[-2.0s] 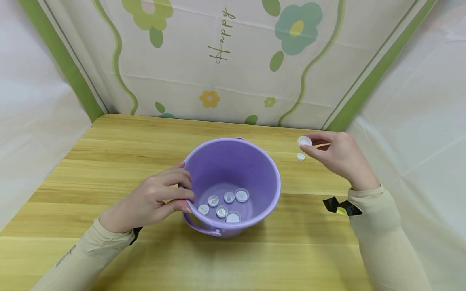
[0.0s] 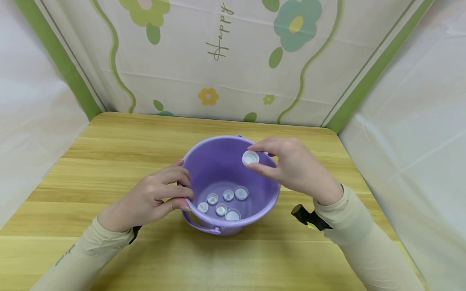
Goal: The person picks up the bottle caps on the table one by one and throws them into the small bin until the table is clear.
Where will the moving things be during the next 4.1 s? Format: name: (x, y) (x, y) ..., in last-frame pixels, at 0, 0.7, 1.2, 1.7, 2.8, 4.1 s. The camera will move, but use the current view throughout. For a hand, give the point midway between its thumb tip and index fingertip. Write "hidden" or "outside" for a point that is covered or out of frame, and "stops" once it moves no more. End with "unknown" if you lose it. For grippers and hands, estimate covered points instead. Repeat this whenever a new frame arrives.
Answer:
white bottle cap: (250, 158) (245, 162) (245, 161) hidden (246, 208) (246, 208)

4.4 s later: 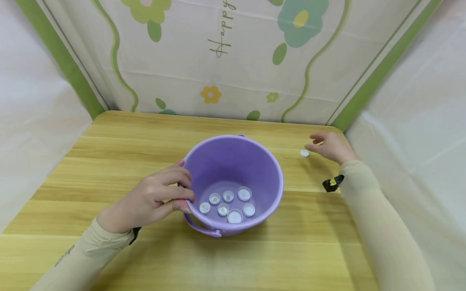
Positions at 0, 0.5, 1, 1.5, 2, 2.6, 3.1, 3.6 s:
white bottle cap: (304, 153) (304, 152) (304, 153) (304, 152) (304, 152) (304, 153) (300, 152) (291, 145)

